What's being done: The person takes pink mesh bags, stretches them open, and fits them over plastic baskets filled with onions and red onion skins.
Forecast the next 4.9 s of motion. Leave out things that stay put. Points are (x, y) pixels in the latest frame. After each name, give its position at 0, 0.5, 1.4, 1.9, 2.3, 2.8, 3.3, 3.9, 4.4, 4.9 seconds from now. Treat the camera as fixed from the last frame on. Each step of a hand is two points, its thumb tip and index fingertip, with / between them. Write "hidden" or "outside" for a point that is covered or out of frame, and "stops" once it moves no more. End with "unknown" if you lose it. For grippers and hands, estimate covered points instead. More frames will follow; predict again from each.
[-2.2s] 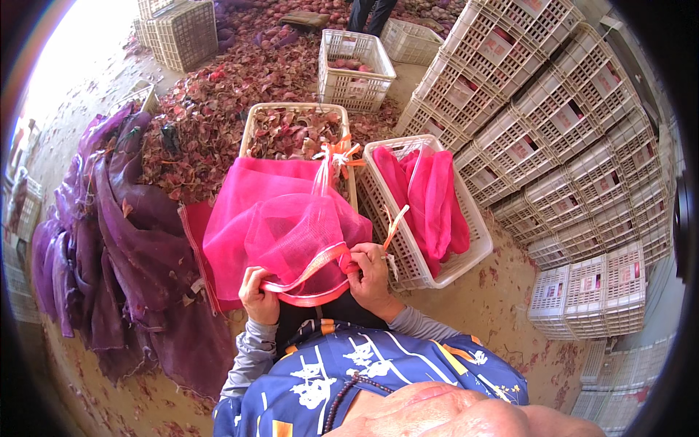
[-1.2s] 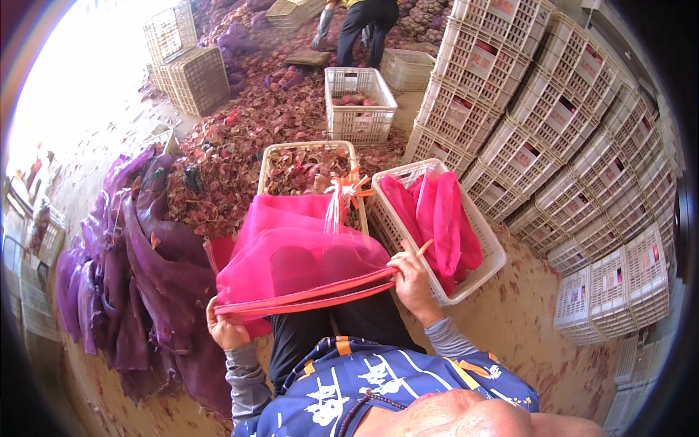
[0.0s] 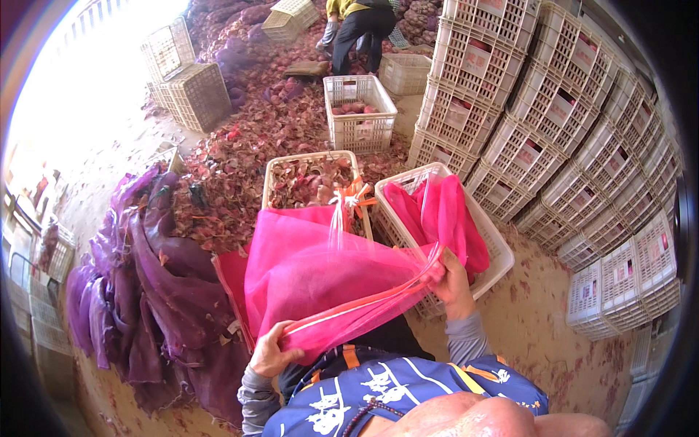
pink mesh bag: (333, 290) (317, 289) (313, 286) (318, 292) (316, 287) stops
left hand: (297, 349)/(288, 323) (234, 322)/(230, 313) (224, 314)/(219, 309) (214, 324)/(229, 316) (230, 315)/(229, 304) (215, 327)/(226, 313) (255, 323)/(257, 319) (231, 313)/(230, 310) (215, 333)/(232, 320) (257, 329)/(257, 328)
right hand: (446, 249)/(436, 254) (417, 277)/(410, 281) (396, 289)/(395, 286) (412, 283)/(401, 287) (399, 286)/(397, 281) (413, 275)/(404, 268) (413, 264)/(411, 260) (398, 288)/(395, 275) (410, 287)/(396, 280) (403, 271)/(403, 270)

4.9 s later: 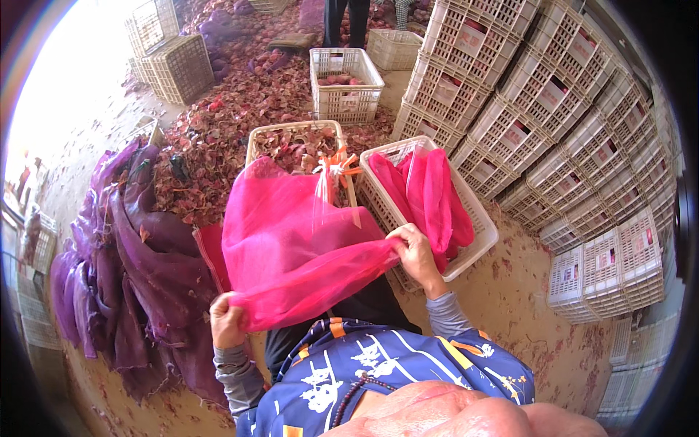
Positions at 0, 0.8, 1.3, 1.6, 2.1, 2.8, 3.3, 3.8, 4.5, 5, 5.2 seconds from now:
pink mesh bag: (303, 253) (297, 248) (295, 258) (295, 251) (311, 254) (289, 251) (285, 262) (293, 266) (296, 259) (294, 258) (305, 252)
left hand: (243, 302)/(242, 302) (213, 297)/(210, 286) (187, 320)/(203, 305) (211, 301)/(207, 288) (250, 313)/(259, 311) (243, 301)/(243, 291) (187, 312)/(214, 294) (216, 297)/(217, 285) (265, 310)/(268, 312) (195, 293)/(213, 278) (232, 282)/(247, 287)
right hand: (391, 241)/(390, 239) (380, 256)/(378, 248) (391, 259)/(379, 253) (383, 271)/(379, 254) (418, 224)/(412, 218) (399, 225)/(396, 221) (379, 265)/(373, 251) (381, 279)/(380, 275) (414, 224)/(409, 222) (370, 257)/(369, 269) (360, 256)/(358, 270)

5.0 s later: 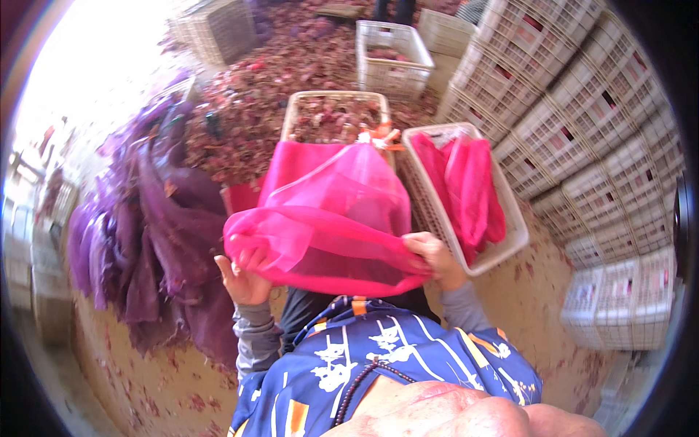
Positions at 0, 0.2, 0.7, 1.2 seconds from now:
left hand: (220, 252)/(240, 239) (259, 245)/(275, 252) (267, 244)/(280, 252) (269, 245)/(280, 250)

